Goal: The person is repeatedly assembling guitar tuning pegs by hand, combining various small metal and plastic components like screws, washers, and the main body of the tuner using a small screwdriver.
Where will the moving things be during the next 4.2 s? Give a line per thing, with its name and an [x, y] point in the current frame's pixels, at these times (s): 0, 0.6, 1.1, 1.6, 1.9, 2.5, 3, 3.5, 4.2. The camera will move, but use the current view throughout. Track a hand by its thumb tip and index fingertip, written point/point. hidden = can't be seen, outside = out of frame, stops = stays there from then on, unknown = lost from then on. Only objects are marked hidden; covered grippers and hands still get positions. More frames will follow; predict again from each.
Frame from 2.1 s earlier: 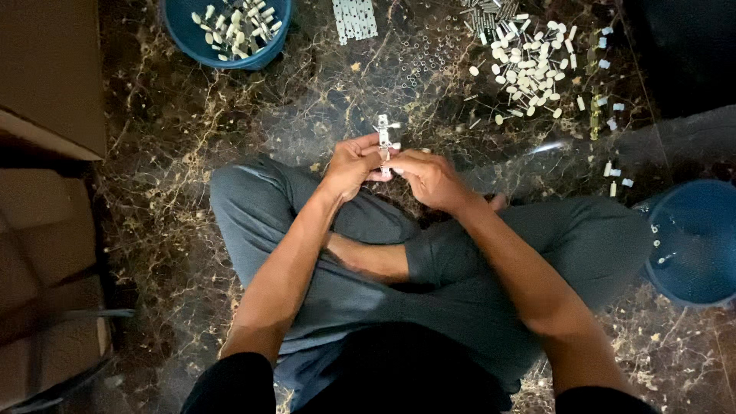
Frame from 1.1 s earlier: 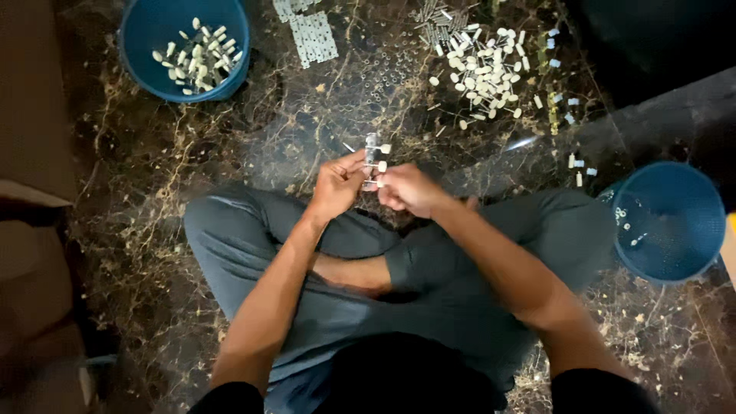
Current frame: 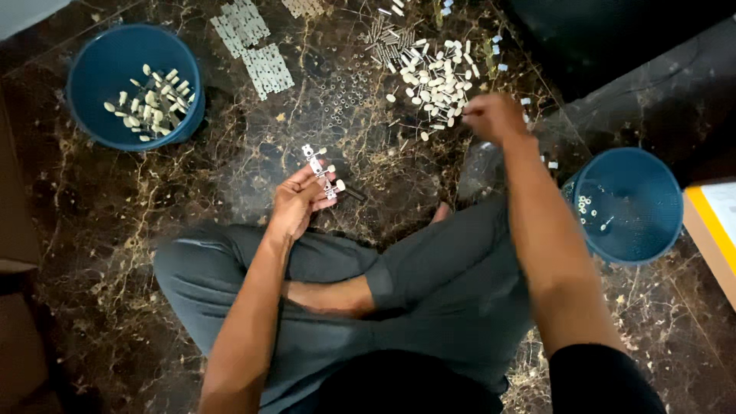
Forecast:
left hand: [323, 180]/[323, 163] [325, 179]/[320, 158] [320, 176]/[318, 154] [319, 179]/[317, 158] [323, 185]/[319, 159] [325, 184]/[323, 165] [324, 185]/[323, 164] [322, 183]/[320, 164] [320, 184]/[308, 162]
right hand: [464, 119]/[460, 115] [443, 125]/[444, 127] [397, 136]/[394, 128] [344, 182]/[336, 177] [337, 189]/[331, 178] [335, 194]/[330, 183] [334, 195]/[329, 187] [331, 196]/[326, 185] [333, 184]/[329, 180]

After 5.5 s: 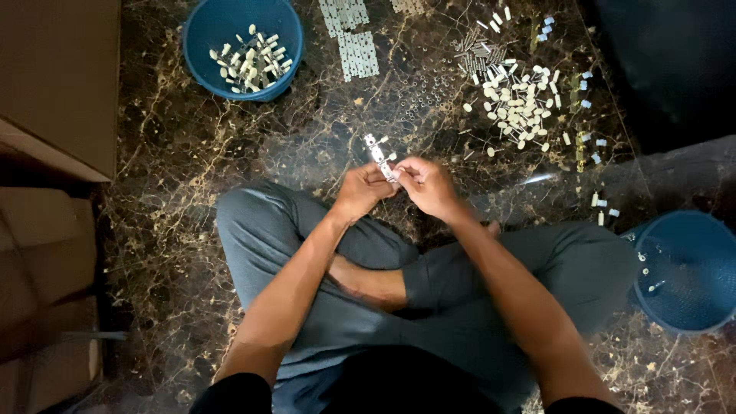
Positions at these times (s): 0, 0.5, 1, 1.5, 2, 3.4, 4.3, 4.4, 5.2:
three-peg guitar tuner assembly: [381, 159] [378, 156] [378, 156] [374, 155] [372, 145] stops
left hand: [398, 185]/[396, 168] [400, 177]/[395, 166] [395, 181]/[392, 169] [390, 182]/[384, 168] [393, 168]/[387, 157] [390, 169]/[384, 161] [390, 166]/[389, 158] stops
right hand: [399, 172]/[394, 169] [394, 170]/[389, 169] [392, 175]/[391, 169] [415, 122]/[408, 118] [408, 125]/[409, 126] [378, 160]/[376, 161] [383, 163]/[377, 164] [385, 162]/[378, 164] [386, 160]/[375, 158]

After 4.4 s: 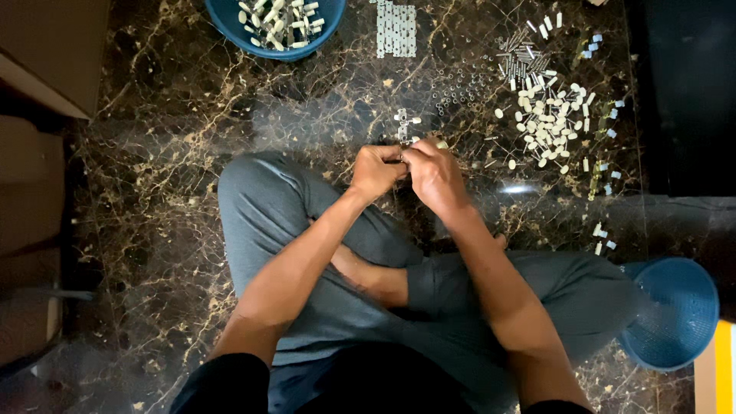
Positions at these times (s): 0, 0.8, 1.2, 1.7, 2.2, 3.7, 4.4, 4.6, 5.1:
three-peg guitar tuner assembly: [405, 135] [403, 134] [394, 129] [381, 122] [385, 124] [391, 130] stops
small black-handled screwdriver: [419, 183] [419, 183] [419, 183] [423, 159] [426, 151] [422, 159] [416, 166] stops
left hand: [414, 166]/[413, 155] [415, 164]/[410, 149] [402, 158]/[396, 145] [394, 153]/[389, 139] [394, 157]/[392, 143] [395, 155]/[386, 141] [390, 154]/[387, 139] stops
right hand: [411, 159]/[403, 160] [415, 157]/[403, 153] [450, 146]/[444, 140] [425, 176]/[418, 155] [434, 164]/[418, 153] [429, 169]/[414, 159] [424, 178]/[417, 167] [426, 178]/[425, 163] [421, 173]/[422, 166]

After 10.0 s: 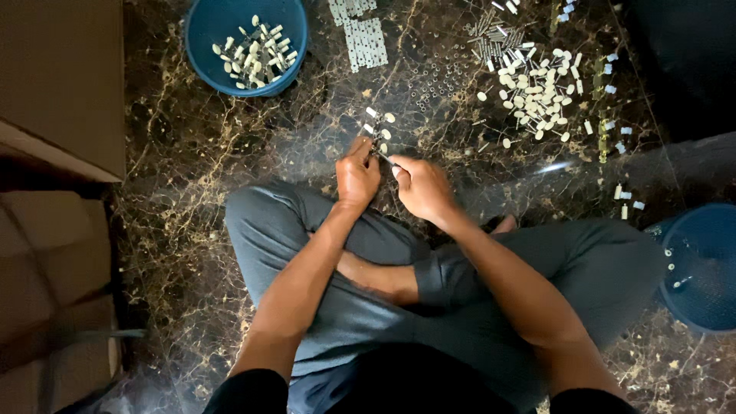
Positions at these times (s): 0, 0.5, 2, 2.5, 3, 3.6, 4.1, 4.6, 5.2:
three-peg guitar tuner assembly: [377, 132] [358, 123] [382, 136] [316, 83] [280, 49] [266, 63] hidden hidden hidden
small black-handled screwdriver: [396, 167] [425, 152] hidden [418, 175] stops
metal tuner base plate: hidden hidden hidden hidden hidden hidden [374, 44] [380, 41] [389, 36]
left hand: [371, 154]/[371, 135] [373, 143]/[369, 134] [385, 152]/[389, 151] [318, 108]/[321, 88] [271, 97]/[268, 82] [288, 93]/[289, 79] [328, 103]/[337, 98] [328, 105]/[336, 101] [338, 110]/[345, 106]
right hand: [397, 168]/[388, 159] [424, 157]/[423, 147] [394, 156]/[393, 146] [313, 78]/[306, 70] [283, 58]/[286, 56] [264, 56]/[276, 60] [388, 36]/[389, 37] [392, 59]/[394, 60] [399, 55]/[403, 61]

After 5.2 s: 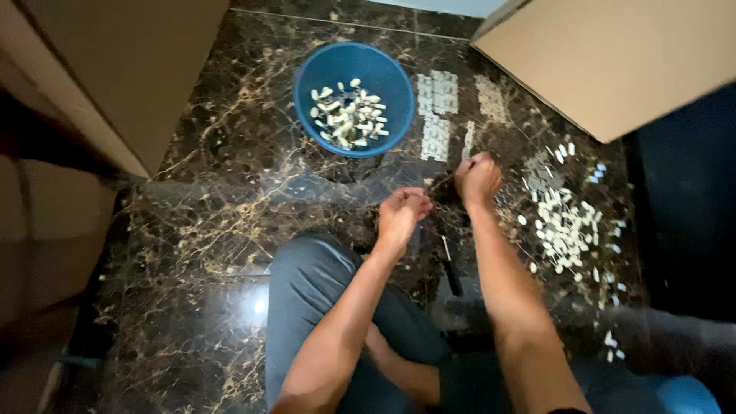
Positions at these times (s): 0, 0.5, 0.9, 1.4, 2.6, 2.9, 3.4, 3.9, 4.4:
metal tuner base plate: [468, 143] [459, 239] [449, 254] [440, 245] [446, 243] [438, 246] [448, 247] [454, 258] [457, 261]
tuning key with cream knob: hidden hidden hidden hidden hidden hidden [550, 264] [487, 270] [484, 273]
left hand: [419, 196]/[424, 193] [469, 240]/[470, 234] [453, 251]/[461, 258] [448, 244]/[443, 261] [452, 244]/[457, 252] [446, 248]/[450, 245] [453, 255]/[459, 255] [460, 271]/[462, 270] [464, 270]/[468, 271]
right hand: [472, 162]/[472, 166] [463, 266]/[466, 267] [485, 327]/[485, 325] [605, 274]/[602, 272] [564, 268]/[558, 262] [540, 268]/[535, 269] [551, 273]/[552, 262] [491, 272]/[491, 261] [489, 274]/[488, 265]

